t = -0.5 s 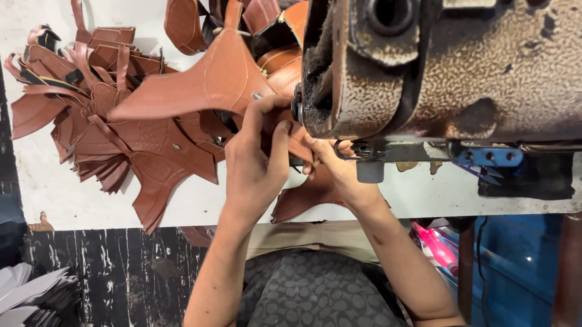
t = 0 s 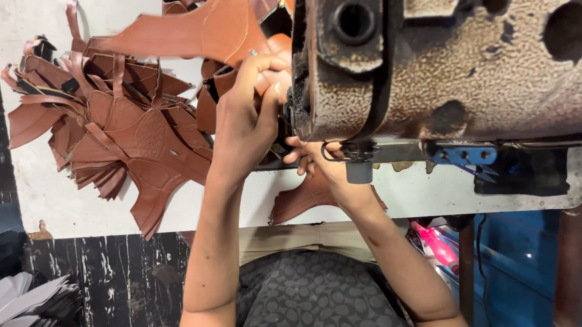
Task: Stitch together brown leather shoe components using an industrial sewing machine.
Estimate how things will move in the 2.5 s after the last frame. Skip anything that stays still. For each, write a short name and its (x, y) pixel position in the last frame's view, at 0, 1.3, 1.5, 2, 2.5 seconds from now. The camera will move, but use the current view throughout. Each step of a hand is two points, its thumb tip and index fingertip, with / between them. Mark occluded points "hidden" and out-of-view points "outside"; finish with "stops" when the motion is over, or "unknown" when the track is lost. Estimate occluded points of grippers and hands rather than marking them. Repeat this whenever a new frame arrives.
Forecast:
brown leather shoe upper: (223, 35) (246, 128) (252, 134) (252, 142) (254, 133)
left hand: (275, 84)/(279, 65) (257, 198)/(255, 140) (280, 180)/(270, 146) (259, 165)/(265, 139) (261, 149)/(268, 122)
right hand: (307, 140)/(290, 140) (264, 200)/(277, 171) (299, 175)/(295, 164) (301, 145)/(286, 151) (302, 143)/(288, 146)

